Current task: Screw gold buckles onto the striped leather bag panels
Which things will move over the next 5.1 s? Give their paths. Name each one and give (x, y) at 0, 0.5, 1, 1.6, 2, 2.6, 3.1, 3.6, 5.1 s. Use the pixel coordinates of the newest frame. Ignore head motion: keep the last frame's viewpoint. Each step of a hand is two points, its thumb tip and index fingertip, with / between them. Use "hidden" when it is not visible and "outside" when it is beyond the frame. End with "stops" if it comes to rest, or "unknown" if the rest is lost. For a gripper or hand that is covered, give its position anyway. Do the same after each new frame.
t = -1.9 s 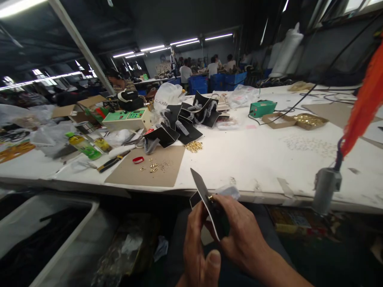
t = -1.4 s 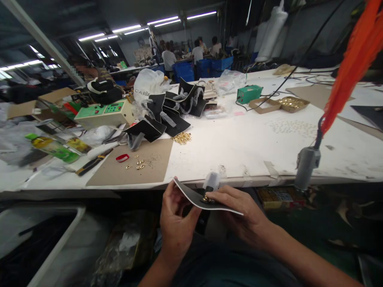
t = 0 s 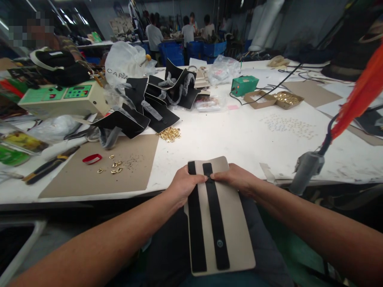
striped leather bag panel: (218, 217) (218, 234) (215, 216) (213, 215) (212, 208) (212, 185) (212, 185) (212, 189) (214, 217)
left hand: (208, 179)/(205, 170) (205, 195)/(201, 181) (205, 179)/(204, 171) (200, 172)/(190, 157) (207, 177)/(208, 170) (206, 176)/(206, 169) (206, 176)/(206, 169) (206, 176)/(206, 169) (210, 180)/(207, 171)
right hand: (212, 176)/(210, 175) (207, 191)/(206, 191) (210, 176)/(212, 180) (210, 174)/(210, 173) (210, 173)/(208, 173) (270, 127)/(272, 126) (264, 135)/(265, 137) (264, 139)/(263, 142) (209, 175)/(211, 178)

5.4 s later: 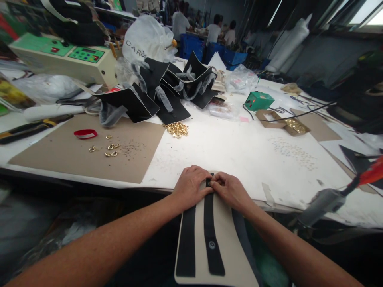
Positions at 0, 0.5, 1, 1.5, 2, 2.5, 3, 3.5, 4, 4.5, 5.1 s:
striped leather bag panel: (212, 233) (211, 227) (213, 232) (213, 235) (213, 233) (212, 232) (212, 232) (213, 235) (212, 233) (212, 230) (220, 185)
gray electric screwdriver: (320, 207) (318, 205) (322, 189) (261, 154) (257, 157) (249, 157) (249, 157) (242, 156) (240, 153) (272, 191) (296, 205)
right hand: (213, 182)/(213, 185) (308, 213)/(323, 213) (295, 184)/(292, 185) (220, 156)/(226, 163) (218, 158)/(221, 167) (212, 164)/(218, 169) (214, 162)/(219, 170) (210, 165)/(215, 172) (212, 160)/(217, 170) (259, 193)/(262, 191) (246, 204)/(237, 201)

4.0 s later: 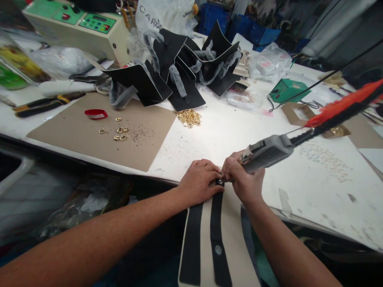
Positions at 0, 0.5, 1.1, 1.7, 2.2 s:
striped leather bag panel: (217, 235) (217, 232) (235, 191) (227, 186) (231, 185)
gray electric screwdriver: (264, 154) (294, 203) (323, 224) stops
gold buckle: hidden hidden (235, 186) (226, 164) (227, 161)
right hand: (228, 159)/(232, 171) (276, 202)/(279, 199) (267, 220)/(254, 211) (245, 213)/(245, 207) (234, 216)/(230, 228)

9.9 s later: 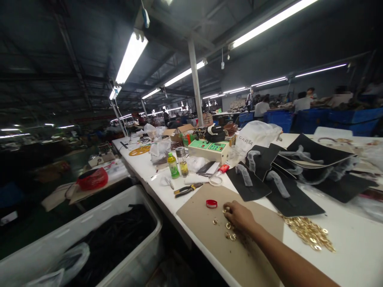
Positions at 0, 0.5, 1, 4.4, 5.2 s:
gold buckle: (226, 210) (241, 212) outside hidden hidden
right hand: (228, 213)/(225, 211) (240, 212)/(241, 215) outside unknown

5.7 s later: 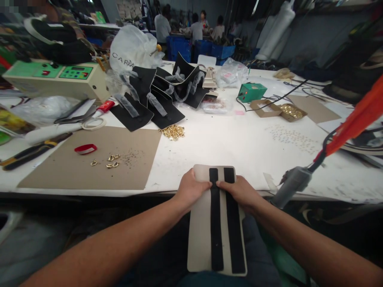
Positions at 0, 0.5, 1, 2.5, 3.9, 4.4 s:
striped leather bag panel: (217, 221) (218, 225) (221, 227) (217, 190) (215, 222) (215, 226)
left hand: (212, 183)/(207, 174) (209, 183)/(202, 168) (214, 185)/(215, 180) (209, 181)/(210, 176) (214, 187)/(212, 178) (216, 186)/(212, 179)
right hand: (217, 182)/(217, 183) (216, 182)/(216, 183) (218, 182)/(223, 185) (277, 138)/(279, 141) (233, 167)/(232, 169) (215, 181)/(214, 184)

